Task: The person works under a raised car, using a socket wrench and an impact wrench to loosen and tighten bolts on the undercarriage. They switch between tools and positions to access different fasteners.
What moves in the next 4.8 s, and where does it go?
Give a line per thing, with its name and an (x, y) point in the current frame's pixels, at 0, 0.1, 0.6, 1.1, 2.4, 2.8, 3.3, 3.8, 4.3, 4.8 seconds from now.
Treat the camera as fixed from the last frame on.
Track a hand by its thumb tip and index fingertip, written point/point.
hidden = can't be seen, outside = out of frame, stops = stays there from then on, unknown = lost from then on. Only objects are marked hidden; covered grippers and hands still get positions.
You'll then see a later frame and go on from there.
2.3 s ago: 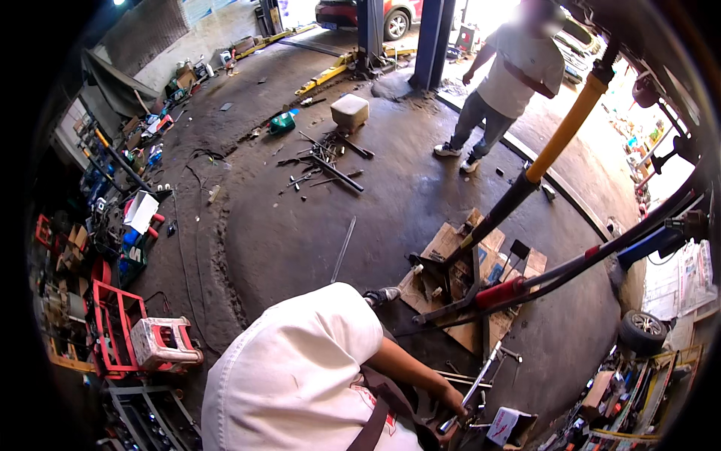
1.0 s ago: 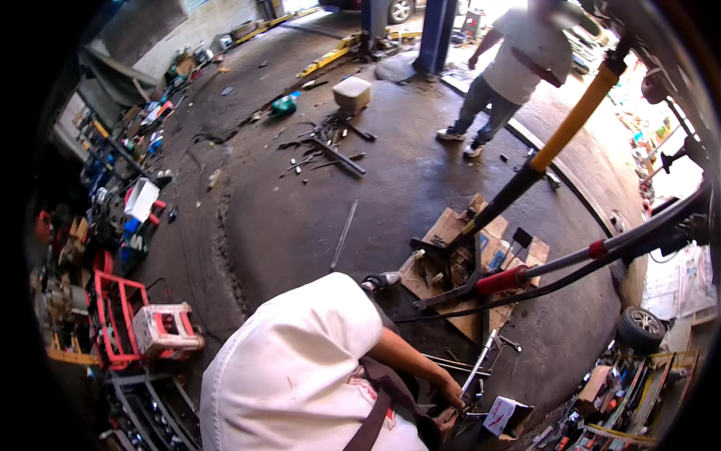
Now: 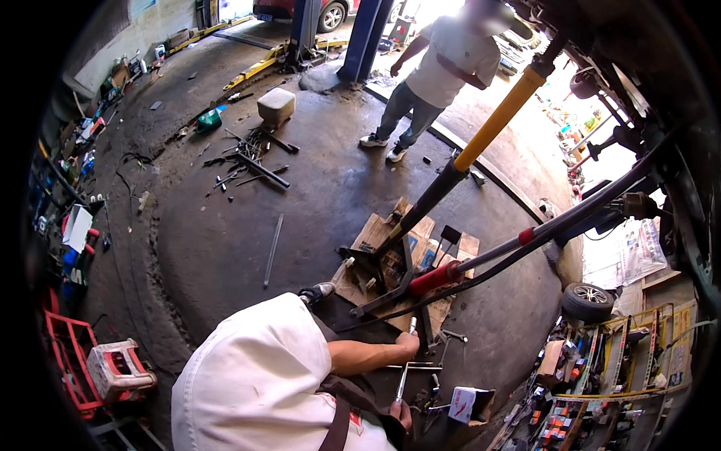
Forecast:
long chrome extension bar with socket: (406, 364) (404, 369) (385, 374) (354, 357) (324, 360) (318, 364) (311, 368) (320, 368) (331, 373) (321, 387)
long steel socket wrench handle: (399, 415) (396, 418) (378, 446) (323, 416) (383, 398) (384, 387) stops
green cordless impact wrench: hidden hidden hidden (339, 362) (339, 362) (339, 362) (339, 362) (338, 361) outside (346, 431)
short steel socket: hidden hidden hidden hidden hidden hidden hidden hidden (416, 447) (369, 406)
left hand: (417, 327)/(414, 340) (416, 330)/(413, 342) (406, 345)/(405, 353) (381, 334)/(379, 343) (354, 344)/(350, 353) unknown
right hand: (398, 401)/(395, 401) (394, 402)/(392, 401) (401, 435)/(391, 430) (384, 419)/(385, 414) (409, 410)/(407, 408) (339, 384)/(340, 385) (326, 364)/(337, 374) (327, 362)/(333, 370) outside (338, 424)/(343, 426)

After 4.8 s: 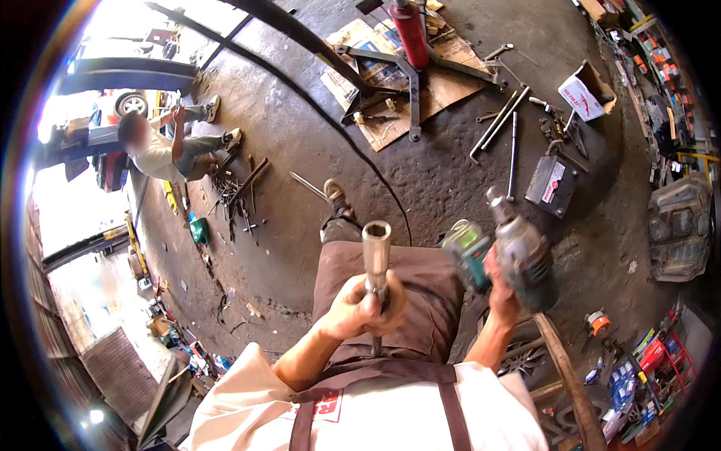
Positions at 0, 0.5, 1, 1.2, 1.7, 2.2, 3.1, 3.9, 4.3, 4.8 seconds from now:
long chrome extension bar with socket: (376, 276) (215, 229) (175, 230) (161, 229) (192, 263) (201, 226) (184, 232) (44, 267) hidden (55, 278)
green cordless impact wrench: (507, 257) (323, 330) (307, 326) (293, 328) (318, 291) (326, 296) (273, 326) (260, 373) (230, 374) (170, 318)
short steel socket: (497, 202) (335, 277) (287, 260) (267, 264) hidden hidden hidden hidden hidden hidden
left hand: (364, 303)/(390, 310) (157, 190)/(167, 203) (119, 205)/(128, 217) (108, 206)/(118, 218) (194, 274)/(214, 268) (167, 188)/(184, 185) (153, 174)/(159, 189) unknown
right hand: (494, 258)/(502, 253) (319, 320)/(330, 307) (302, 315)/(302, 308) (289, 318)/(283, 314) (309, 293)/(307, 279) (320, 293)/(317, 279) (278, 333)/(277, 316) (256, 361)/(244, 340) (235, 368)/(237, 349) (180, 310)/(185, 294)

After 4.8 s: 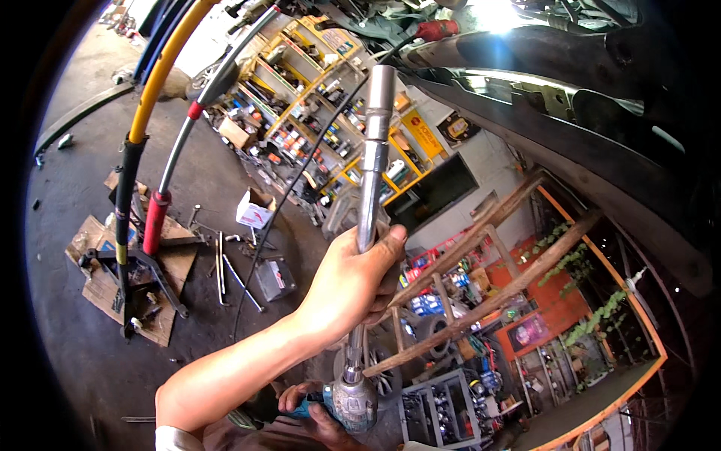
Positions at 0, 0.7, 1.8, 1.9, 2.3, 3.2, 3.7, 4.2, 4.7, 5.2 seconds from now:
long chrome extension bar with socket: (367, 225) (565, 238) (551, 244) (548, 241) (539, 221) (533, 205) (532, 202) (532, 202) (531, 201) (526, 195)
green cordless impact wrench: (329, 406) (417, 368) (378, 319) (382, 315) (381, 278) (382, 268) (381, 263) (379, 265) (375, 264) (365, 260)
left hand: (408, 229)/(394, 262) (595, 189)/(559, 190) (569, 148)/(553, 166) (569, 150)/(551, 169) (576, 152)/(548, 173) (576, 192)/(556, 176) (574, 189)/(553, 176) (573, 188)/(554, 176) (571, 186)/(555, 176) (570, 170)/(556, 167)
right hand: (317, 407)/(299, 391) (413, 348)/(418, 345) (392, 297)/(394, 303) (394, 290)/(395, 294) (390, 258)/(386, 252) (404, 260)/(395, 249) (398, 256)/(390, 248) (395, 256)/(387, 246) (392, 254)/(385, 244) (379, 248)/(375, 232)

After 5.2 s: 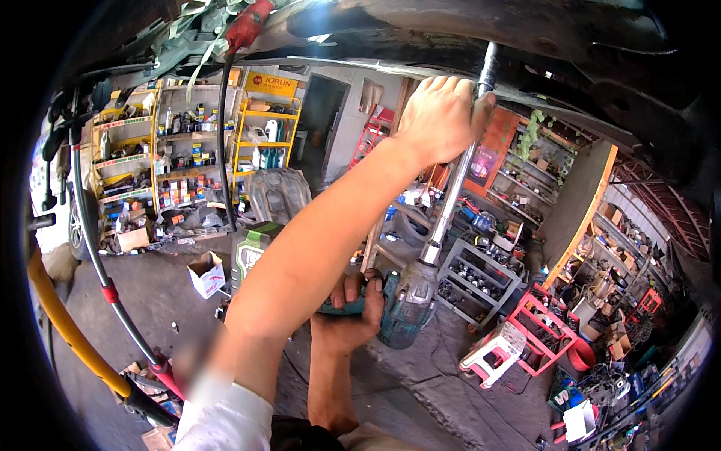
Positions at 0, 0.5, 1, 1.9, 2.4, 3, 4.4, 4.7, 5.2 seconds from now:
long chrome extension bar with socket: (465, 160) (477, 174) (473, 169) (432, 188) (336, 230) (291, 335) hidden hidden hidden
green cordless impact wrench: (383, 304) (392, 325) (415, 335) (380, 351) (341, 363) (361, 408) hidden hidden hidden
small metal nut: hidden hidden hidden (238, 291) outside hidden hidden hidden hidden
left hand: (490, 101)/(468, 97) (497, 77)/(461, 79) (461, 31)/(458, 30) (252, 300)/(242, 283) (275, 450)/(266, 445) outside unknown
right hand: (381, 285)/(369, 279) (386, 301)/(375, 300) (418, 322)/(404, 316) (416, 328)/(403, 329) (365, 333)/(353, 336) (363, 383)/(357, 388) unknown

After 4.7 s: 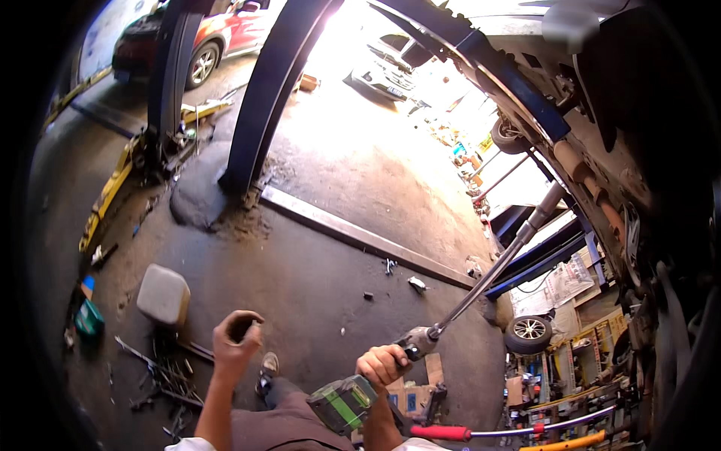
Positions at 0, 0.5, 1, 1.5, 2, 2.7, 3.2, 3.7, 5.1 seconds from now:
long chrome extension bar with socket: (504, 259) (514, 223) (520, 248) (524, 318) (527, 355) (509, 341) (475, 429) outside hidden
green cordless impact wrench: (377, 374) (407, 309) (394, 277) (351, 294) (353, 319) (370, 352) (337, 362) (311, 435) hidden
left hand: (258, 330)/(260, 323) (417, 172)/(424, 162) (489, 101)/(497, 104) (466, 163)/(473, 173) (476, 191)/(470, 212) (499, 315)/(519, 320) (496, 376)/(494, 388) outside unknown
right hand: (411, 364)/(407, 365) (441, 305)/(433, 303) (424, 287)/(418, 284) (374, 317)/(373, 311) (380, 348)/(379, 341) (382, 376)/(381, 366) (334, 380)/(344, 371) outside/(308, 450) unknown

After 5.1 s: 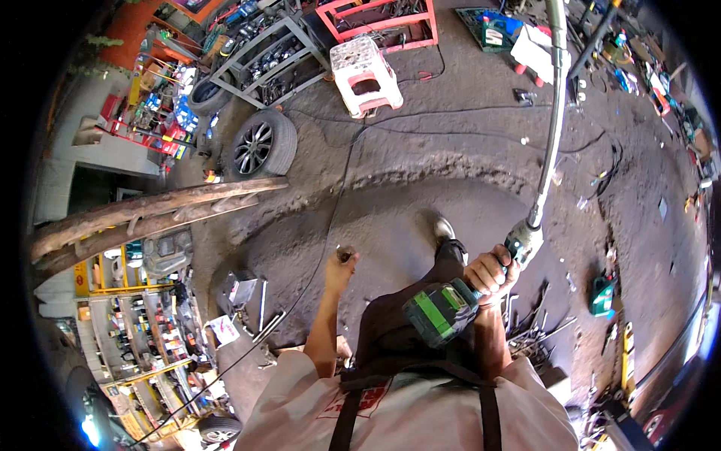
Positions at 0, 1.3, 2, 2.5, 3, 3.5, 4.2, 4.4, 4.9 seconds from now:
long chrome extension bar with socket: (557, 113) outside (237, 77) (263, 222) (273, 316) (289, 350) (302, 351) (295, 355) (282, 388)
green cordless impact wrench: (479, 282) (388, 10) (341, 61) (345, 169) (330, 265) (322, 329) (328, 351) (327, 356) (312, 360)
small metal nut: (344, 255) hidden hidden (437, 242) (385, 307) (364, 342) (347, 352) stops
left hand: (356, 255)/(355, 255) (368, 89)/(361, 93) (459, 172)/(458, 177) (432, 233)/(432, 242) (381, 302)/(382, 306) (363, 341)/(364, 344) (361, 347)/(360, 352) (370, 344)/(371, 346) (279, 400)/(275, 389)
right hand: (516, 262)/(509, 268) outside (320, 56)/(320, 58) (314, 168)/(317, 170) (309, 260)/(312, 264) (308, 324)/(310, 327) (316, 343)/(319, 347) (314, 348)/(317, 352) (300, 353)/(304, 357)

